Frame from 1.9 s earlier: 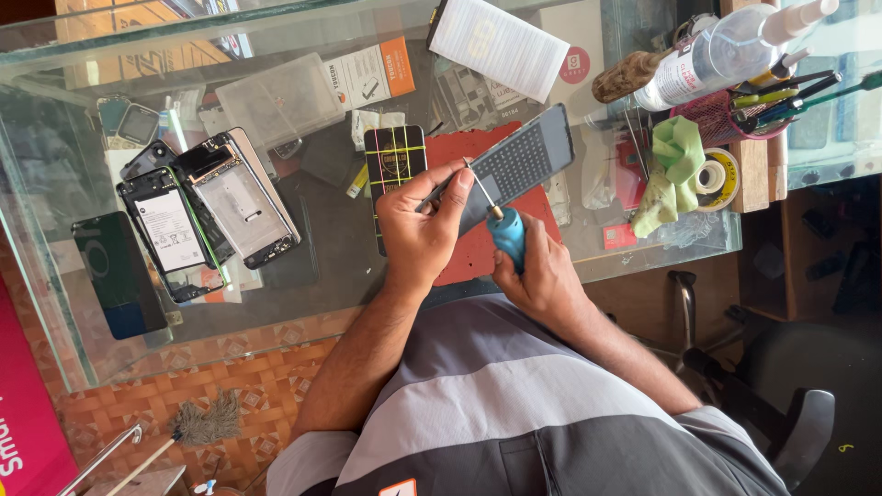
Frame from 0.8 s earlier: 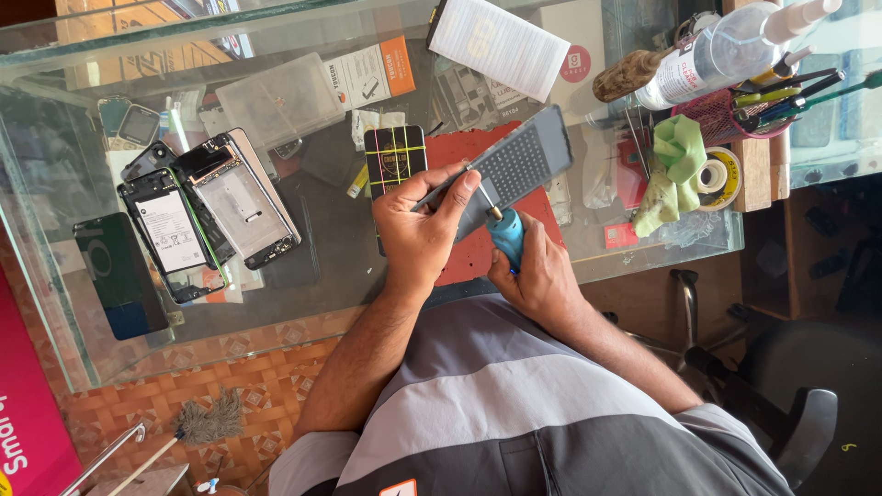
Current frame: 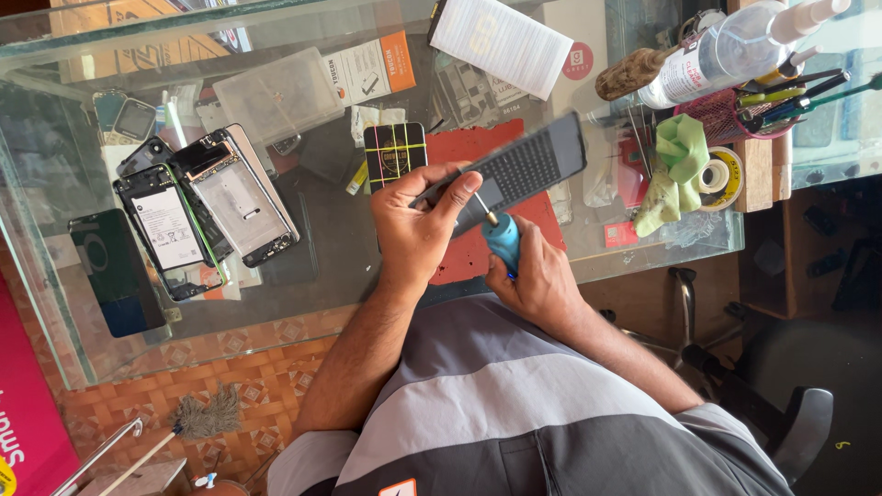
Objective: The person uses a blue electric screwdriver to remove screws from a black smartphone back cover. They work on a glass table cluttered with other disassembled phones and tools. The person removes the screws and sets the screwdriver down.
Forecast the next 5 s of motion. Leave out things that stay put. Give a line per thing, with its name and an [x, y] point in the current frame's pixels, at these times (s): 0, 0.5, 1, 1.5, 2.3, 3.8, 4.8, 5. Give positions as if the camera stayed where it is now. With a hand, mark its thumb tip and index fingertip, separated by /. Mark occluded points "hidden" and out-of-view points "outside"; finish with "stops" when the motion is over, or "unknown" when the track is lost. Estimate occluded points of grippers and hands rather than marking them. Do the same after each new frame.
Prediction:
black smartphone back cover: [506, 172] [497, 172] [500, 174] [499, 176] [473, 194] [500, 196] stops
blue electric screwdriver: [503, 241] [507, 238] [509, 239] [509, 241] [516, 243] [438, 275] [432, 354] [436, 353]
metal tweezers: [639, 142] [639, 142] [639, 142] [639, 142] [639, 142] [632, 138] [512, 266] [520, 266]
left hand: [473, 179]/[466, 169] [468, 176]/[461, 170] [472, 179]/[466, 169] [475, 181]/[468, 171] [451, 167]/[453, 159] [465, 201]/[485, 228] [496, 291]/[489, 322] [502, 293]/[492, 326]
right hand: [494, 259]/[512, 219] [499, 255]/[515, 215] [500, 254]/[518, 214] [500, 256]/[517, 215] [511, 252]/[509, 201] [628, 150]/[642, 146] [514, 269]/[520, 293] [526, 269]/[530, 297]

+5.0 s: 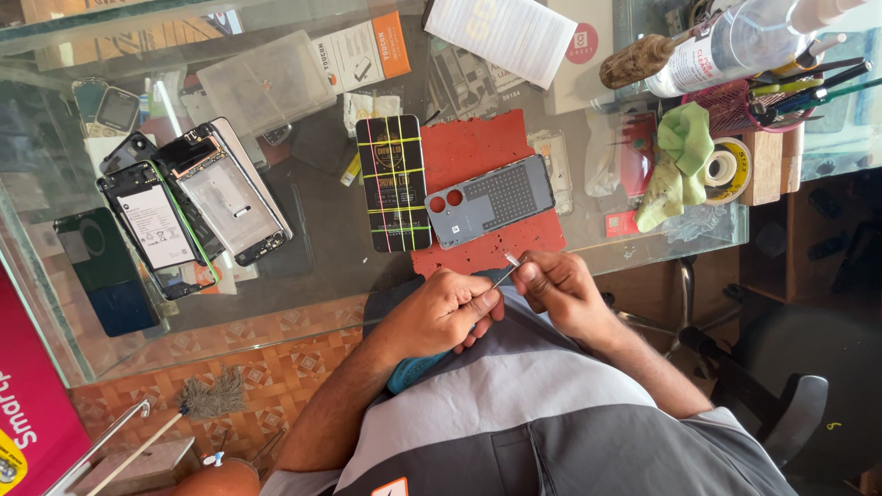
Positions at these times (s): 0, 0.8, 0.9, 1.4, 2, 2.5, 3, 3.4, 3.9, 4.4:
blue electric screwdriver: [431, 353] [435, 355] [424, 357] [409, 313] [495, 244] [560, 231] [548, 257] [526, 248] [518, 247] [516, 246]
metal tweezers: [518, 265] hidden hidden hidden [613, 156] stops
left hand: [499, 292]/[489, 325] [498, 303]/[488, 335] [484, 302]/[479, 334] [445, 243]/[456, 275] [484, 174]/[517, 177] [485, 212]/[463, 165] [467, 194]/[474, 164] [464, 193]/[466, 163] [478, 189]/[474, 171] [481, 192]/[475, 175]
right hand: [524, 266]/[528, 294] [560, 245]/[556, 262] [607, 225]/[592, 248] [610, 184]/[612, 184] [513, 253]/[516, 201] [543, 228]/[551, 207] [525, 263]/[538, 226] [512, 265]/[527, 223] stops

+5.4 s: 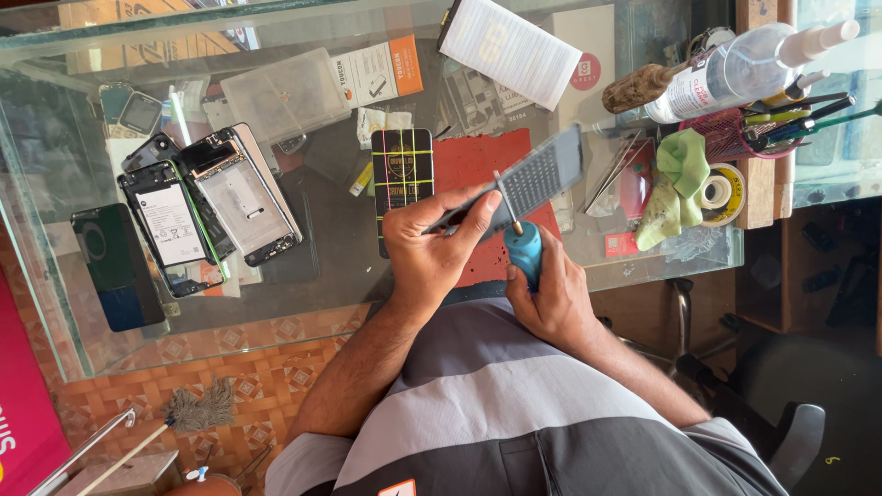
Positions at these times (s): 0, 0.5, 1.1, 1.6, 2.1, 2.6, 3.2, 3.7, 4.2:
blue electric screwdriver: [525, 251] [531, 247] [591, 228] [549, 249] [542, 251] [546, 248] stops
left hand: [492, 200]/[487, 183] [489, 200]/[484, 182] [475, 202]/[480, 179] [486, 206]/[483, 150] [490, 204]/[480, 152] [490, 202]/[492, 171] [491, 196]/[486, 185] [491, 198]/[484, 180] [495, 201]/[490, 187]
right hand: [514, 267]/[535, 225] [520, 264]/[537, 222] [592, 238]/[592, 185] [542, 266]/[557, 202] [536, 266]/[549, 211] [539, 263]/[554, 205] [536, 259]/[557, 204] stops

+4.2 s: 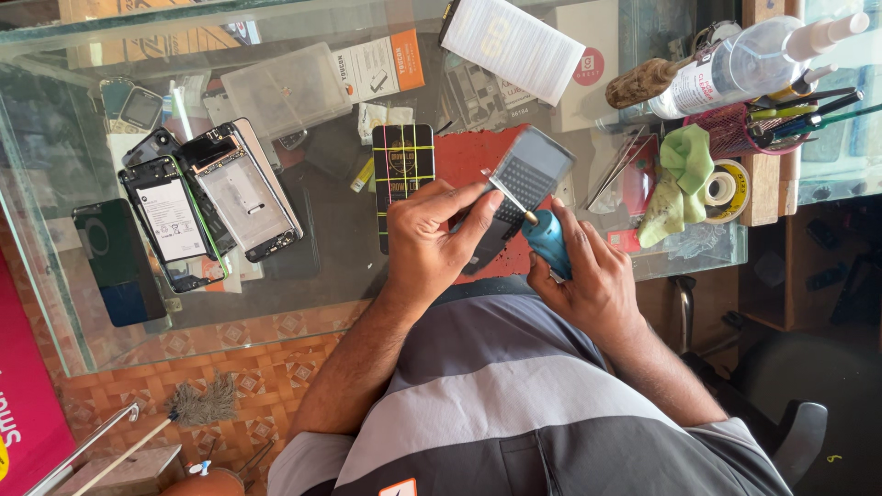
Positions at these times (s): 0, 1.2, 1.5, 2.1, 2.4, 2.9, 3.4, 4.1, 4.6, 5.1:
black smartphone back cover: [506, 198] [497, 209] [501, 205] [491, 218] [482, 243] [487, 234] [490, 230] [487, 224] stops
blue electric screwdriver: [546, 240] [549, 238] [551, 235] [567, 238] [551, 236] [556, 236] [549, 237] [554, 238] [535, 237] [527, 239]
left hand: [496, 196]/[491, 182] [490, 194]/[483, 182] [486, 192]/[486, 167] [480, 198]/[479, 159] [500, 206]/[507, 183] [492, 199]/[491, 211] [489, 195]/[487, 211] [480, 190]/[478, 152] [488, 193]/[493, 173] [486, 194]/[488, 168]
right hand: [538, 255]/[562, 198] [537, 253]/[563, 196] [538, 250]/[566, 193] [550, 249]/[568, 196] [534, 251]/[544, 199] [550, 247]/[560, 195] [544, 249]/[558, 201] [541, 254]/[561, 197] [526, 250]/[548, 192] [517, 254]/[543, 199]

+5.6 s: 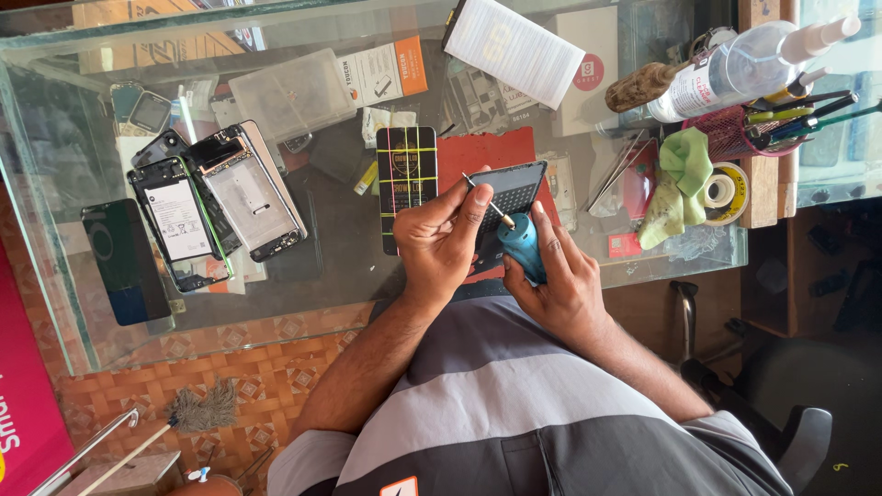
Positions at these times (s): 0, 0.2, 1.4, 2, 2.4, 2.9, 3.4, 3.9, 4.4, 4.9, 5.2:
black smartphone back cover: [492, 215] [492, 215] [493, 208] [489, 206] [491, 200] [516, 184] [519, 185] [504, 190] [508, 191] [504, 192] [499, 191]
blue electric screwdriver: [521, 244] [519, 244] [513, 248] [509, 246] [510, 249] [542, 238] [532, 234] [520, 240] [521, 241] [515, 243] [512, 242]
left hand: [485, 194]/[487, 170] [485, 196]/[483, 169] [481, 194]/[479, 168] [478, 195]/[475, 168] [473, 192]/[470, 190] [488, 170]/[491, 144] [487, 171]/[496, 130] [498, 187]/[511, 134] [498, 189]/[519, 133] stops
right hand: [509, 259]/[540, 203] [508, 259]/[541, 205] [504, 263]/[531, 206] [499, 264]/[528, 206] [496, 265]/[528, 207] [525, 259]/[567, 195] [519, 254]/[548, 202] [508, 258]/[527, 209] stops

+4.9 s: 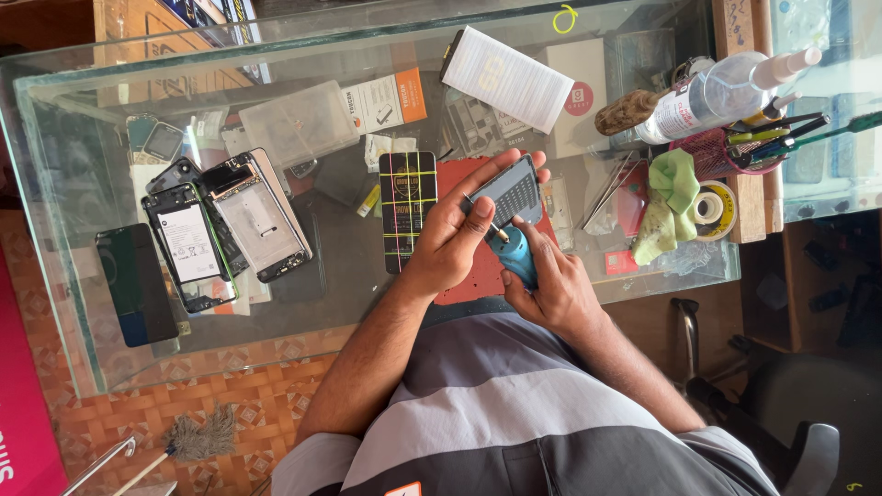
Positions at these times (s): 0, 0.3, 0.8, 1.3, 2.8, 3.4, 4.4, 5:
left hand: [491, 202]/[516, 152] [490, 198]/[515, 154] [490, 197]/[513, 160] [490, 195]/[510, 164] [486, 196]/[495, 167] [482, 194]/[491, 162] [481, 198]/[489, 168] [480, 198]/[486, 168]

